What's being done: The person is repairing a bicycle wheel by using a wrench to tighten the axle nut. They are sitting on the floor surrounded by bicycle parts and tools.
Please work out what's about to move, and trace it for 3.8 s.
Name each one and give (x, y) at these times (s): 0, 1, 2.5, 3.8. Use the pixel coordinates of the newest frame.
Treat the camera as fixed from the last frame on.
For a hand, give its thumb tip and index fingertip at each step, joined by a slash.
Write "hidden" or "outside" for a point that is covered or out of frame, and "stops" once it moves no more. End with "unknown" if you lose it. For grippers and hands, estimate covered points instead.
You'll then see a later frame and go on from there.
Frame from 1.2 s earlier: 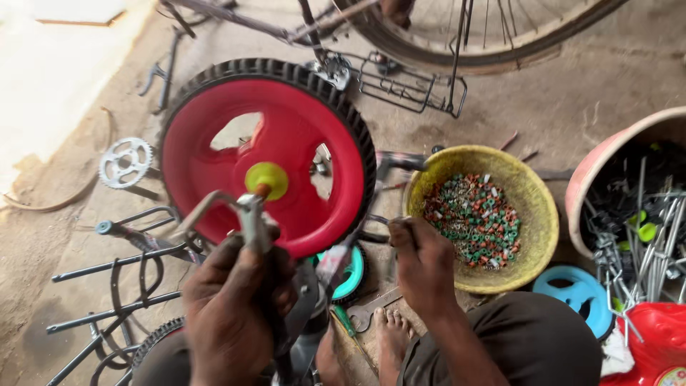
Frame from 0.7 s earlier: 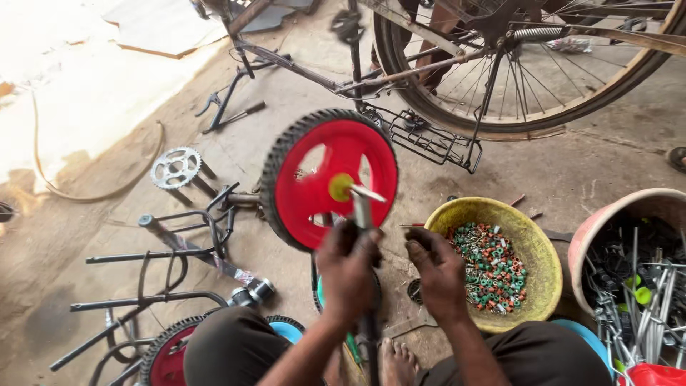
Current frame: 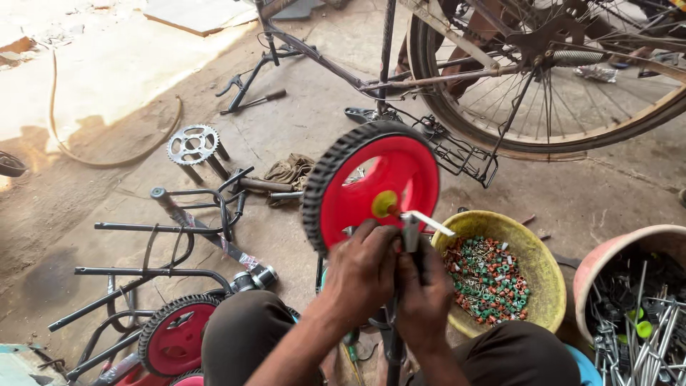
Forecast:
small cycle frame with red wheel and crank: (381, 209) (323, 208) (346, 190) (289, 221)
left hand: (395, 245)/(396, 236) (320, 238)/(313, 232) (348, 216)/(345, 205) (273, 239)/(283, 232)
right hand: (404, 257)/(403, 239) (338, 249)/(335, 227) (374, 214)/(360, 214) (297, 241)/(293, 235)

